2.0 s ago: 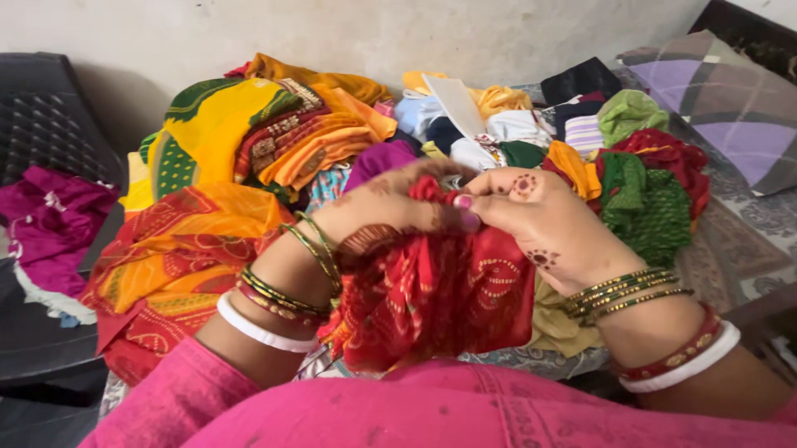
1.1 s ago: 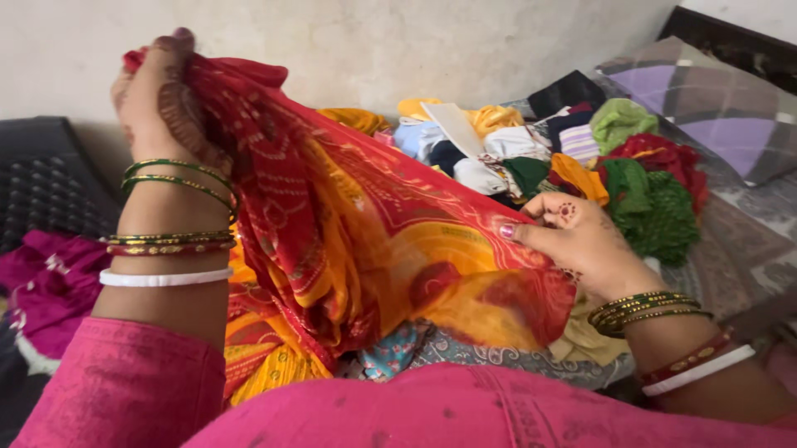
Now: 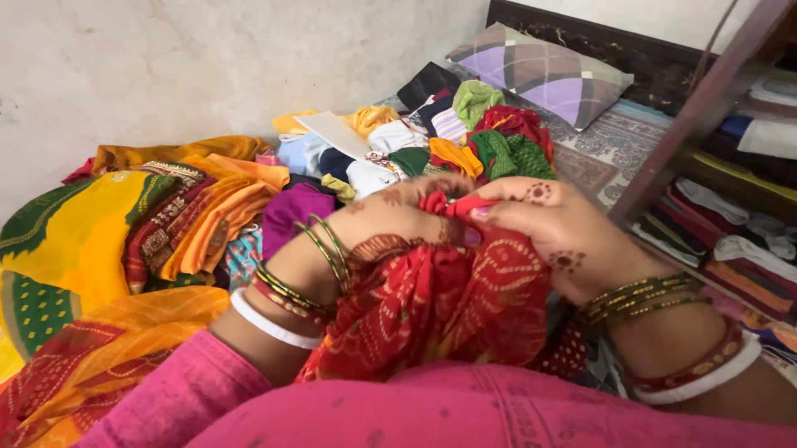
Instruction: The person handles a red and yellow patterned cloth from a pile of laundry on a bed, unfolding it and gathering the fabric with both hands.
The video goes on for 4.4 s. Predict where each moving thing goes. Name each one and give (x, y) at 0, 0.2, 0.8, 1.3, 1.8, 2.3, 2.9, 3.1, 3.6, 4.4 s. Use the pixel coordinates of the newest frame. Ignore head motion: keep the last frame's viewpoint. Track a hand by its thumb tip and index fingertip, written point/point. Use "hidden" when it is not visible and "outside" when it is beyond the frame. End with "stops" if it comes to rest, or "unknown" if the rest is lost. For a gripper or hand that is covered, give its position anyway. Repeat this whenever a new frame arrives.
red and yellow patterned cloth: (405, 309) (407, 299) (351, 253) (411, 203) (453, 258) (427, 279) (375, 269) (376, 260) (388, 257) (359, 281)
left hand: (444, 227)/(466, 197) (436, 198)/(443, 194) (289, 48)/(285, 69) outside/(364, 9) (505, 105)/(469, 96) (459, 134)/(435, 134) (334, 153)/(329, 148) (333, 142)/(327, 130) (349, 155)/(352, 144) (347, 182)/(344, 178)
right hand: (487, 214)/(465, 207) (480, 230)/(469, 216) (499, 247)/(495, 245) (537, 223)/(531, 213) (532, 208)/(531, 186) (452, 192)/(445, 187) (406, 158)/(385, 147) (393, 156)/(367, 116) (378, 145)/(381, 134) (361, 201)/(345, 198)

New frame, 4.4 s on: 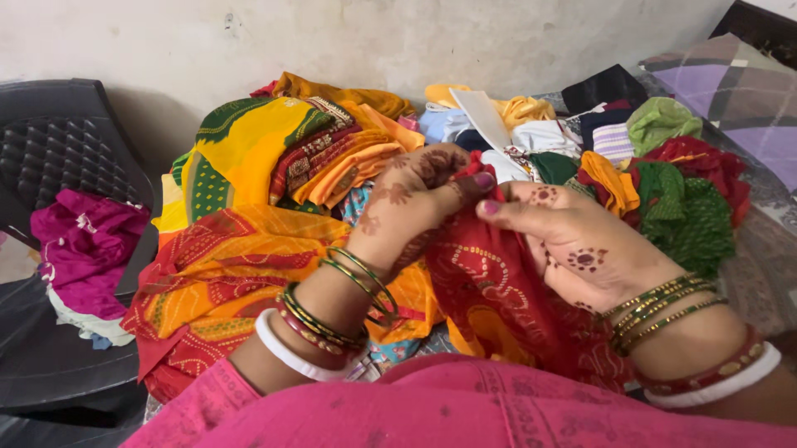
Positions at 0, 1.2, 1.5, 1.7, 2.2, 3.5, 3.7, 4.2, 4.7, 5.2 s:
red and yellow patterned cloth: (455, 284) (465, 288) (476, 286) (482, 287) (466, 275) (397, 242) (402, 242) (399, 251) stops
left hand: (481, 179)/(480, 174) (489, 209)/(481, 190) (497, 209)/(491, 196) (509, 205)/(501, 190) (492, 153)/(486, 153) (267, 56)/(258, 62) (249, 75)/(248, 79) (237, 87)/(236, 93) (232, 97)/(229, 104) (233, 122)/(229, 127)
right hand: (489, 205)/(472, 195) (530, 198)/(505, 203) (538, 198)/(525, 207) (537, 201)/(523, 212) (517, 210)/(496, 214) (549, 252)/(566, 219) (566, 244)/(580, 211) (574, 256)/(565, 237) (588, 238)/(579, 227) (577, 237)/(568, 233)

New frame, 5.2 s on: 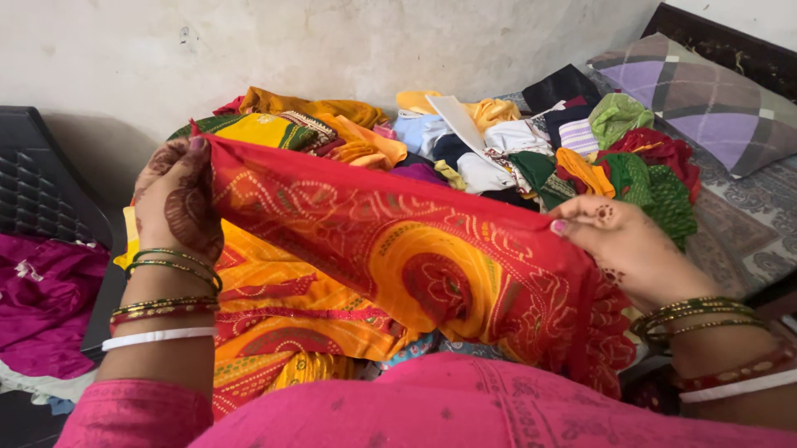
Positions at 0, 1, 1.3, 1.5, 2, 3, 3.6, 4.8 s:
red and yellow patterned cloth: (386, 264) (456, 306) (443, 291) (424, 272) (422, 266) (429, 269) (438, 265) (396, 244)
left hand: (198, 141)/(194, 146) (495, 250)/(500, 217) (456, 186)/(454, 181) (393, 122)/(391, 119) (394, 98)/(385, 85) (458, 114)/(451, 91) (458, 120)/(455, 97) (273, 51)/(262, 46)
right hand: (555, 226)/(545, 223) (512, 232)/(500, 240) (500, 257)/(498, 225) (511, 282)/(503, 258) (512, 251)/(537, 242) (492, 198)/(497, 182) (512, 219)/(512, 192) (573, 226)/(577, 213)

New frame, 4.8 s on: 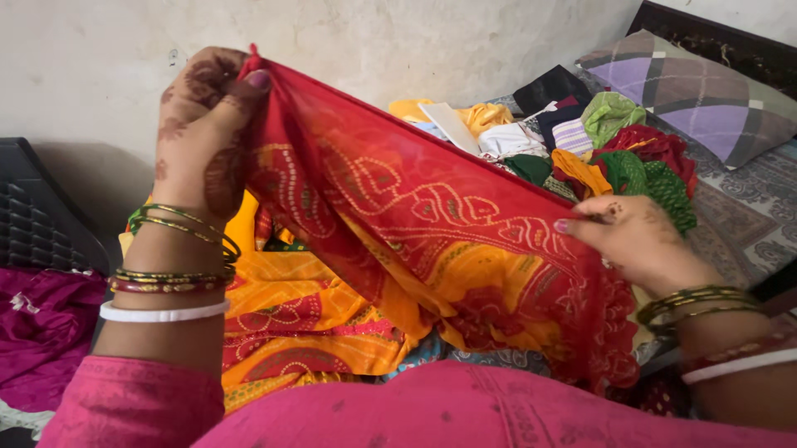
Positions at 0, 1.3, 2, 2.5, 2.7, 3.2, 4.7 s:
red and yellow patterned cloth: (392, 255) (398, 274) (402, 288) (460, 300) (462, 298) (415, 281) (376, 285)
left hand: (260, 77)/(249, 73) (246, 176)/(245, 170) (283, 172)/(273, 159) (501, 227)/(504, 182) (492, 232)/(500, 187) (361, 133)/(361, 136) (269, 102)/(269, 106)
right hand: (566, 226)/(570, 213) (587, 216)/(579, 214) (615, 205)/(604, 202) (531, 207)/(519, 211) (524, 214)/(512, 219) (512, 264)/(513, 249) (509, 233)/(512, 225)

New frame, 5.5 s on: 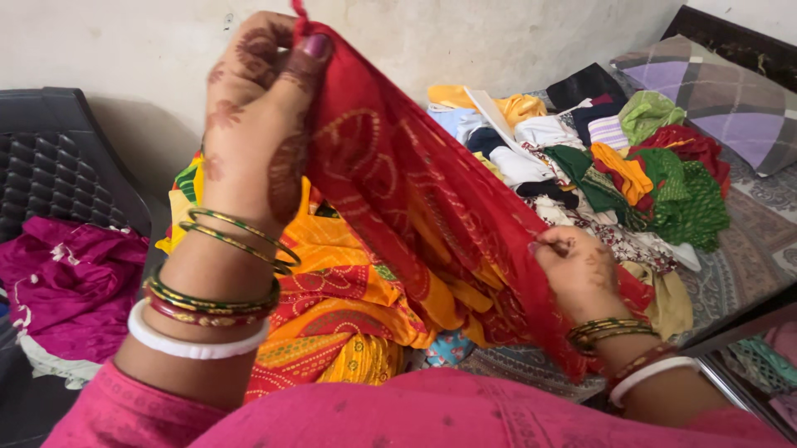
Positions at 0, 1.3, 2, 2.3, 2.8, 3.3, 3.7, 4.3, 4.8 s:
red and yellow patterned cloth: (405, 249) (410, 297) (436, 298) (433, 287) (379, 250) (381, 253) (378, 255) (377, 261) (422, 303)
left hand: (316, 44)/(310, 47) (437, 234)/(466, 168) (488, 227)/(503, 199) (448, 186)/(451, 181) (253, 60)/(254, 62) (216, 78)/(219, 80) (221, 86)/(223, 88) (240, 109)/(230, 98) (468, 239)/(478, 203)
right hand: (538, 244)/(540, 241) (508, 216)/(501, 223) (498, 203)/(481, 213) (491, 213)/(490, 203) (538, 243)/(549, 232) (566, 206)/(566, 186) (550, 214)/(550, 206) (543, 213)/(540, 207) (483, 224)/(473, 225)

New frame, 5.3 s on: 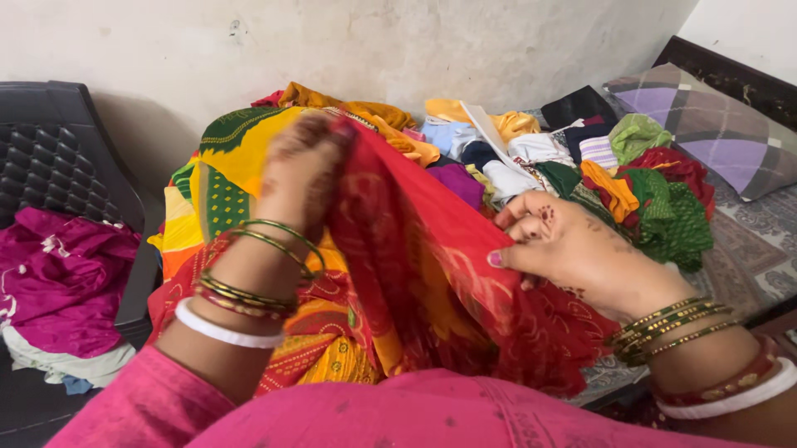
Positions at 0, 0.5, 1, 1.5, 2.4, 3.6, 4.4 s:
red and yellow patterned cloth: (398, 274) (376, 268) (377, 271) (375, 271) (421, 310) (366, 271) (346, 282)
left hand: (350, 135)/(350, 131) (231, 97)/(230, 96) (220, 105)/(221, 106) (223, 110)/(226, 111) (477, 243)/(490, 214) (237, 87)/(236, 89) (47, 70)/(46, 71)
right hand: (495, 255)/(498, 233) (535, 236)/(537, 220) (542, 225)/(533, 213) (542, 221)/(544, 211) (500, 229)/(485, 232) (505, 271)/(506, 265) (592, 369)/(593, 364)

